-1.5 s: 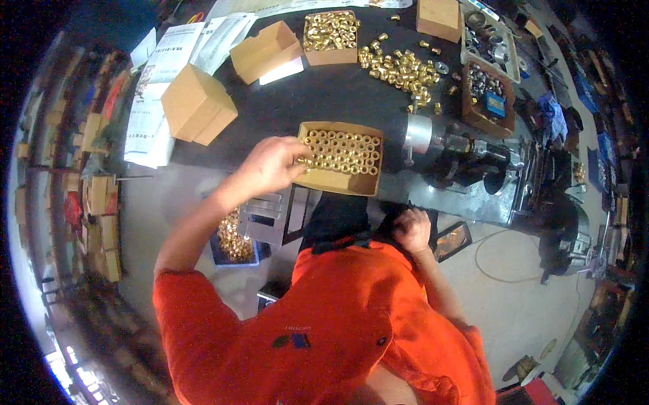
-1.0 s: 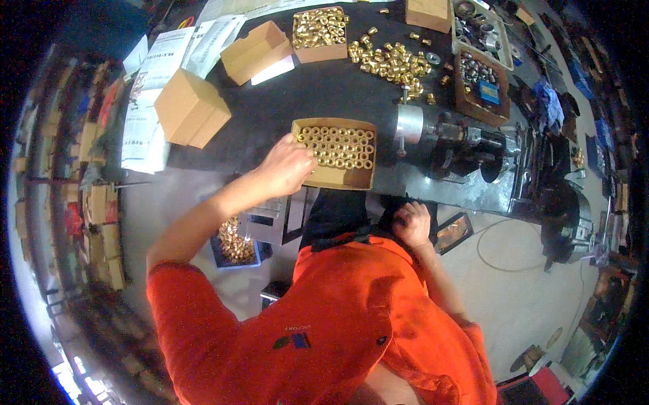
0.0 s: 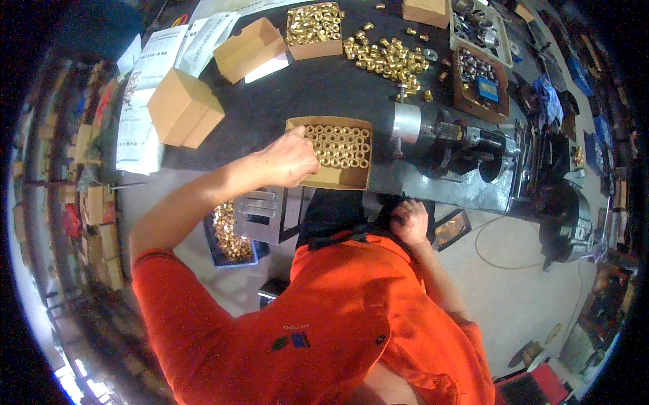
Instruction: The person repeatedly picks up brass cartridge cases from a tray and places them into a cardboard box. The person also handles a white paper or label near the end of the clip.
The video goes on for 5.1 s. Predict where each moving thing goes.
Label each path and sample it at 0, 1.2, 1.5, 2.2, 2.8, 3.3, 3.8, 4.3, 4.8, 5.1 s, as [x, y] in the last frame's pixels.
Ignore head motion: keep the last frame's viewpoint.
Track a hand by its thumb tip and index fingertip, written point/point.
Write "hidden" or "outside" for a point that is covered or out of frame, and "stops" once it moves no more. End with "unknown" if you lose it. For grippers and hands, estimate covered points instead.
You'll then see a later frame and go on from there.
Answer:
small brass fitting: hidden hidden hidden hidden [389, 91] [314, 172] [312, 170] [314, 171] hidden hidden
left hand: [305, 175]/[301, 174] [300, 170]/[294, 165] [301, 173]/[292, 165] [325, 129]/[317, 124] [385, 96]/[384, 90] [305, 178]/[316, 169] [306, 174]/[314, 168] [310, 175]/[318, 169] [312, 175]/[315, 173] [314, 174]/[311, 173]

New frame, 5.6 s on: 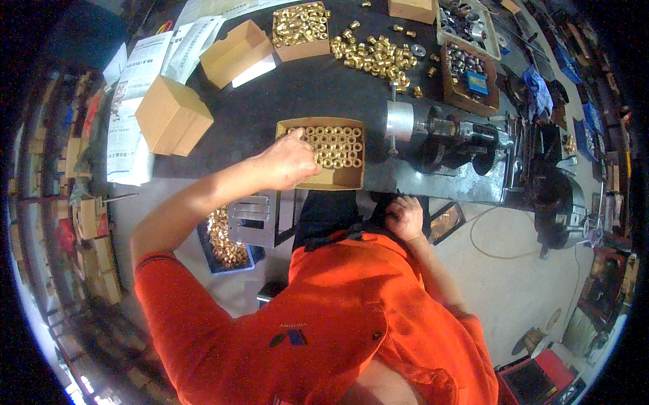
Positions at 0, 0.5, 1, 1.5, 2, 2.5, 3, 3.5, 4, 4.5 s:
small brass fitting: hidden hidden hidden [407, 84] [344, 89] hidden hidden hidden hidden hidden
left hand: [304, 177]/[302, 173] [307, 177]/[309, 169] [380, 95]/[386, 87] [399, 97]/[398, 92] [339, 93]/[337, 87] [308, 180]/[311, 176] [308, 179]/[306, 174] [310, 177]/[305, 172] [309, 169]/[304, 162] [391, 92]/[395, 85]

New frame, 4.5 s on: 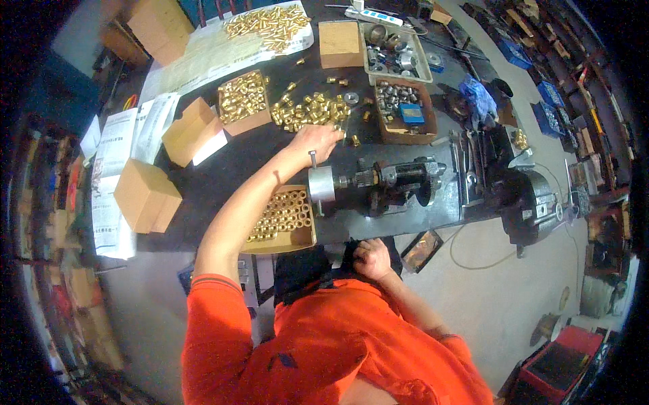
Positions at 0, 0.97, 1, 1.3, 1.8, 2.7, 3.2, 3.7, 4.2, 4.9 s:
small brass fitting: [342, 134] [305, 136] [304, 136] [299, 145] hidden hidden hidden hidden hidden hidden
left hand: [334, 145]/[337, 137] [306, 144]/[301, 139] [306, 144]/[302, 139] [300, 152]/[299, 149] [272, 219]/[272, 212] [277, 241]/[278, 233] [280, 238]/[275, 232] [280, 240]/[277, 232] [287, 167]/[296, 162] [325, 144]/[322, 138]

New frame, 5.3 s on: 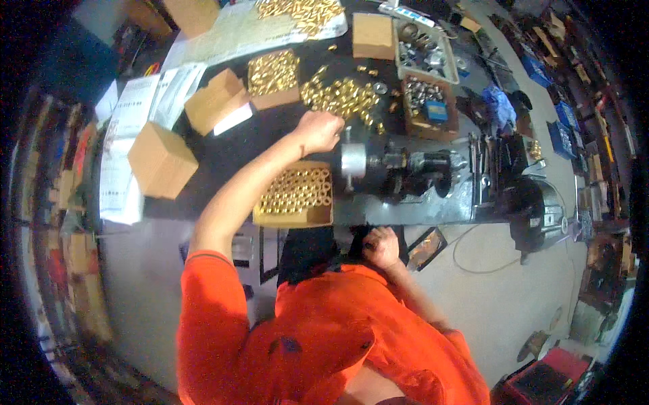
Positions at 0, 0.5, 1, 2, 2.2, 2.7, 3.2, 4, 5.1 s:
small brass fitting: [339, 131] [321, 142] [307, 213] hidden hidden hidden hidden hidden hidden
left hand: [332, 135]/[332, 133] [317, 145]/[316, 141] [300, 218]/[300, 212] [301, 216]/[301, 209] [301, 216]/[301, 208] [301, 144]/[309, 140] [368, 127]/[366, 121] [350, 141]/[347, 133] [310, 214]/[312, 208]

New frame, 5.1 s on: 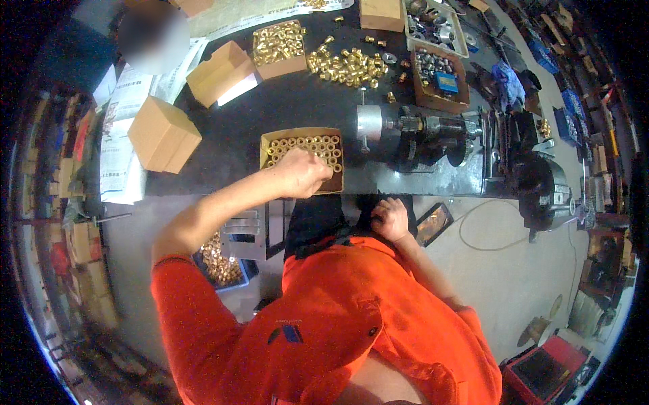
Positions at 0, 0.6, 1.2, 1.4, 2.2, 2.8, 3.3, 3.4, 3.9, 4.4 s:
small brass fitting: hidden hidden hidden hidden hidden [315, 141] [325, 176] [328, 176] hidden hidden
left hand: [319, 184]/[320, 178] [319, 184]/[317, 178] [322, 185]/[321, 177] [313, 161]/[315, 152] [389, 106]/[388, 100] [305, 146]/[309, 138] [316, 179]/[317, 172] [322, 179]/[323, 173] [327, 184]/[329, 179] [327, 184]/[326, 176]

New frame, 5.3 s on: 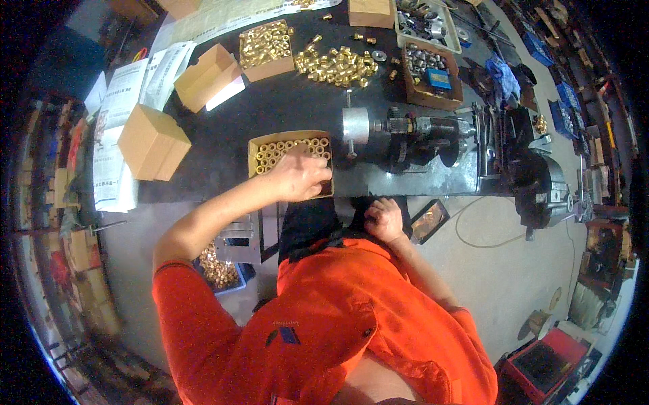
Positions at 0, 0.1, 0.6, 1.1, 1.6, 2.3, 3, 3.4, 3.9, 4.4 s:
small brass fitting: hidden hidden hidden hidden hidden [332, 76] [308, 100] [326, 191] [325, 193] hidden
left hand: [317, 187]/[319, 180] [315, 187]/[318, 179] [300, 154]/[302, 150] [305, 110]/[311, 105] [342, 85]/[335, 76] [333, 80]/[328, 75] [300, 104]/[298, 101] [319, 193]/[319, 186] stops

